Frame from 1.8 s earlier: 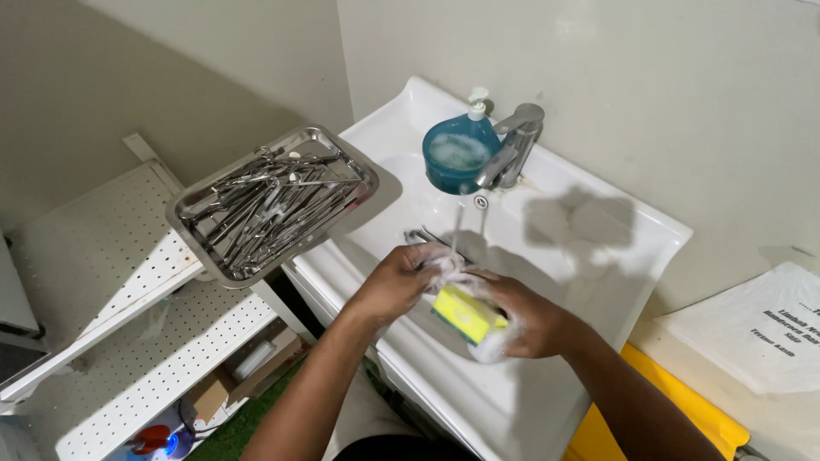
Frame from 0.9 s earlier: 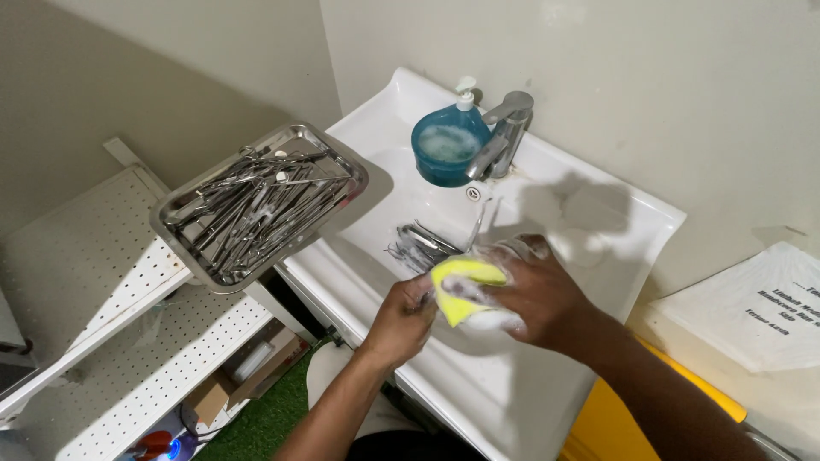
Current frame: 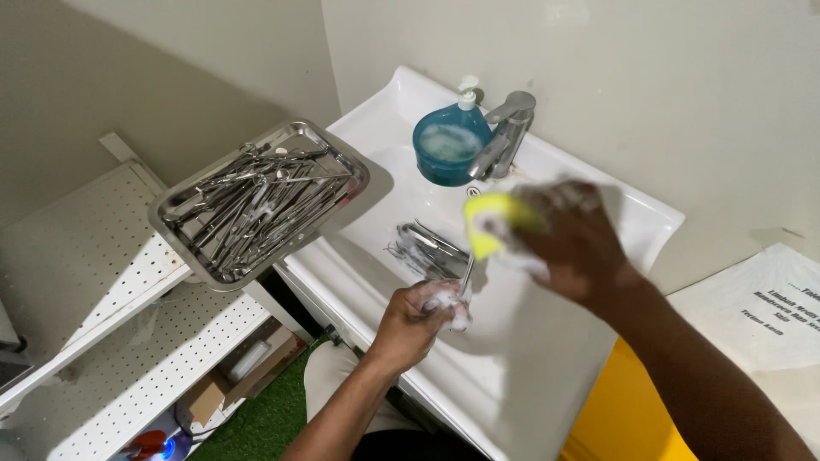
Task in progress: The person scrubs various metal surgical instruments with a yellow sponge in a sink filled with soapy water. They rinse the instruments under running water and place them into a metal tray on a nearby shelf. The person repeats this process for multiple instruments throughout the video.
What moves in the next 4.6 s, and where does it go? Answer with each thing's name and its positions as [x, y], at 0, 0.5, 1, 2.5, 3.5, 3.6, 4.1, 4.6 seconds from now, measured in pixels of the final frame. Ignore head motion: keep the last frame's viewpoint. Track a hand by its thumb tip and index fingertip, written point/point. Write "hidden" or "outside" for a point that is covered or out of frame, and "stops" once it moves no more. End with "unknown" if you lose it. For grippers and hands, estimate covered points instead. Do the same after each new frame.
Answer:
yellow and green sponge: [493, 223] [476, 256] [467, 285] [510, 206] [477, 218] [496, 184] [500, 184] [471, 194]
slim metal tweezers: [466, 274] [460, 283] [471, 254] [464, 257] [461, 268] [461, 253] [468, 261] hidden
left hand: [452, 314]/[461, 288] [452, 312]/[459, 288] [453, 315]/[460, 290] [464, 315]/[464, 292] [460, 311]/[462, 295] [460, 311]/[462, 294] [454, 311]/[460, 291] [399, 238]/[397, 239]
right hand: [520, 254]/[489, 223] [521, 284]/[476, 256] [487, 304]/[472, 301] [535, 249]/[517, 198] [508, 233]/[466, 215] [509, 207]/[485, 186] [510, 209]/[505, 189] [475, 223]/[483, 174]

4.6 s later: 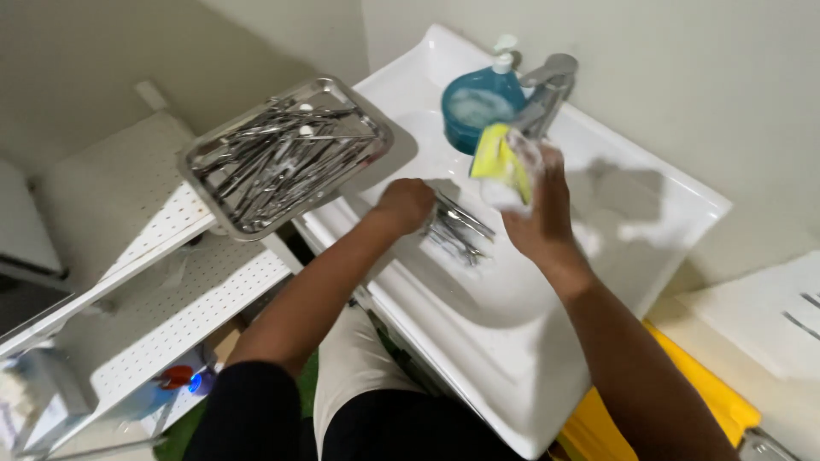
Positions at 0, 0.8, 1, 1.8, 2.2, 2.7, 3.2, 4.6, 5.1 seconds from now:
yellow and green sponge: [501, 164] [518, 196] [519, 186] [482, 199] [473, 190] [473, 186] [471, 180] [433, 138] [435, 144]
left hand: [422, 208]/[420, 210] [324, 153]/[323, 155] [366, 171]/[367, 167] [454, 188]/[461, 192] [461, 200]/[457, 190] [476, 203]/[462, 187] [463, 203]/[465, 176] [441, 155]/[420, 138] [444, 157]/[419, 141]
right hand: [503, 195]/[516, 143] [520, 201]/[506, 176] [519, 200]/[519, 157] [488, 181]/[467, 187] [491, 198]/[473, 182] [492, 182]/[477, 179] [491, 162]/[462, 175] [432, 250]/[428, 218] [439, 241]/[450, 198]

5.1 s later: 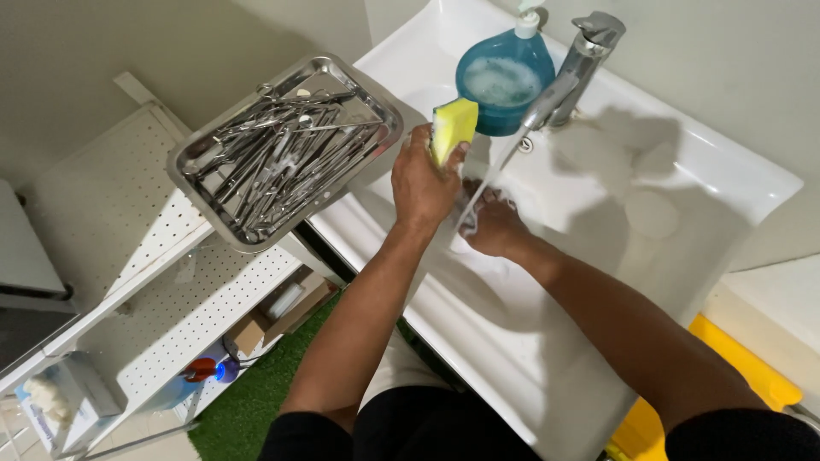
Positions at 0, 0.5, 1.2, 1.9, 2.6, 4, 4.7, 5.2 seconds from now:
yellow and green sponge: [454, 129] [457, 129] [459, 133] [491, 197] [492, 182] [501, 170] [497, 177] [498, 179]
left hand: [464, 145]/[435, 127] [467, 145]/[439, 127] [470, 149]/[439, 132] [474, 197]/[472, 190] [471, 192]/[467, 159] [317, 147]/[308, 142] [305, 158]/[305, 152] [291, 166]/[304, 148]
right hand: [461, 231]/[472, 182] [466, 251]/[461, 230] [469, 224]/[482, 198] [506, 156]/[495, 156] [573, 96]/[597, 60] [508, 193]/[504, 169] [502, 201]/[511, 176] [504, 204]/[509, 178]

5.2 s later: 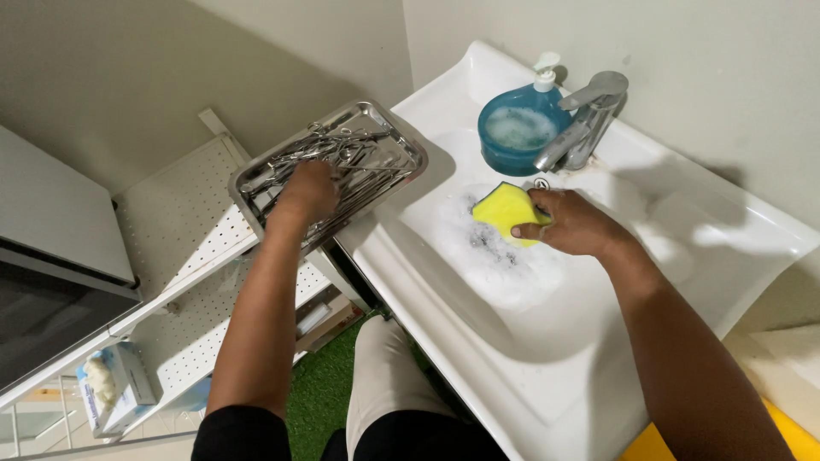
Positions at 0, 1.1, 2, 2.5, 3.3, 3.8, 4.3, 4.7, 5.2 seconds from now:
yellow and green sponge: [509, 211] [502, 228] [513, 207] [546, 196] [537, 207] [537, 205] [543, 218] [513, 233] [531, 203]
angled-tip metal tweezers: hidden [321, 120] [432, 160] [498, 226] [481, 221] [481, 225] [474, 220] [456, 182] [454, 182]
left hand: [326, 190]/[339, 175] [308, 150]/[316, 123] [437, 184]/[445, 174] [496, 238]/[511, 222] [472, 226]/[483, 211] [483, 234]/[489, 216] [442, 234]/[467, 206] [483, 210]/[486, 192] [461, 207]/[470, 196]
right hand: [513, 234]/[520, 211] [507, 245]/[514, 217] [503, 230]/[488, 201] [603, 155]/[518, 170] [549, 185]/[518, 183] [535, 189]/[517, 174] [527, 223]/[517, 202] [497, 223]/[482, 211] [530, 176]/[512, 186]

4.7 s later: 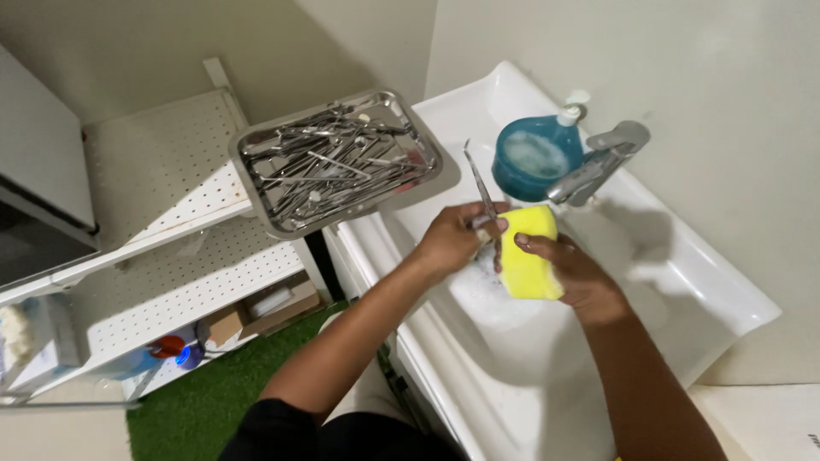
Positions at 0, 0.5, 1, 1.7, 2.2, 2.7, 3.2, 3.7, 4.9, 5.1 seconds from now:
yellow and green sponge: [530, 252] [549, 227] [504, 232] [505, 223] [511, 219] [503, 241] [530, 217] [580, 173] [503, 282] [563, 208]
angled-tip metal tweezers: [482, 192] [478, 191] [504, 206] [500, 220] [496, 229] [483, 233] [488, 232] [502, 239] [505, 258] [497, 267]
left hand: [504, 225]/[506, 208] [481, 217]/[490, 208] [490, 255]/[505, 239] [476, 259]/[495, 247] [471, 262]/[487, 265] [471, 258]/[482, 257] [473, 259]/[487, 263] [476, 272]/[492, 270] [471, 301]/[490, 298] [475, 299]/[490, 303]
right hand: [518, 240]/[501, 226] [557, 202]/[532, 207] [518, 263]/[501, 224] [522, 251]/[491, 234] [523, 250]/[500, 224] [531, 241]/[541, 207] [529, 260]/[533, 197] [567, 220]/[561, 176] [503, 290]/[499, 273] [561, 244]/[546, 212]

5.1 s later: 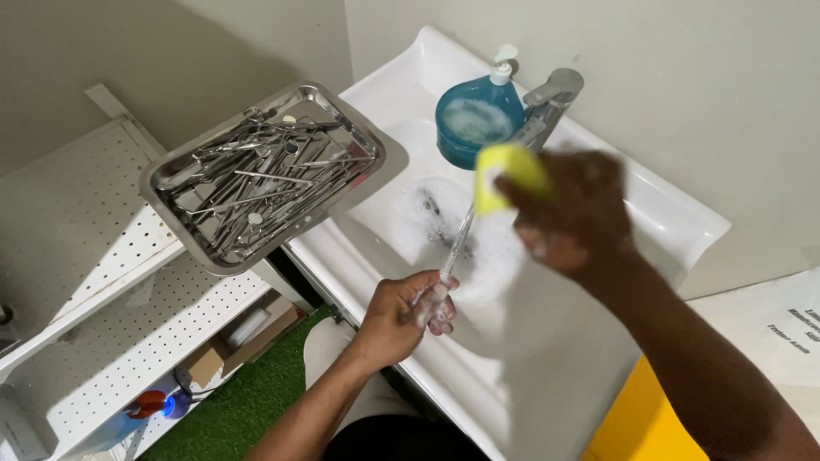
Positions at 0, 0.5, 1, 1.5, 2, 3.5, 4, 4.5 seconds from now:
yellow and green sponge: [509, 178] [524, 175] [522, 183] [540, 185] [535, 164] [535, 143] [514, 202] [518, 210]
angled-tip metal tweezers: [457, 251] [465, 241] [466, 243] [475, 239] [470, 232] [460, 204] [464, 213] [466, 220]
left hand: [442, 289]/[458, 288] [444, 283]/[460, 279] [448, 282]/[463, 284] [446, 288]/[463, 284] [449, 275]/[461, 279] [439, 249]/[452, 245] [445, 246]/[445, 225] [451, 245]/[462, 248]
right hand: [514, 215]/[493, 186] [536, 219]/[508, 179] [532, 225]/[505, 192] [537, 235]/[512, 208] [541, 214]/[517, 171] [527, 183]/[532, 134] [499, 220]/[494, 187] [510, 227]/[493, 184]

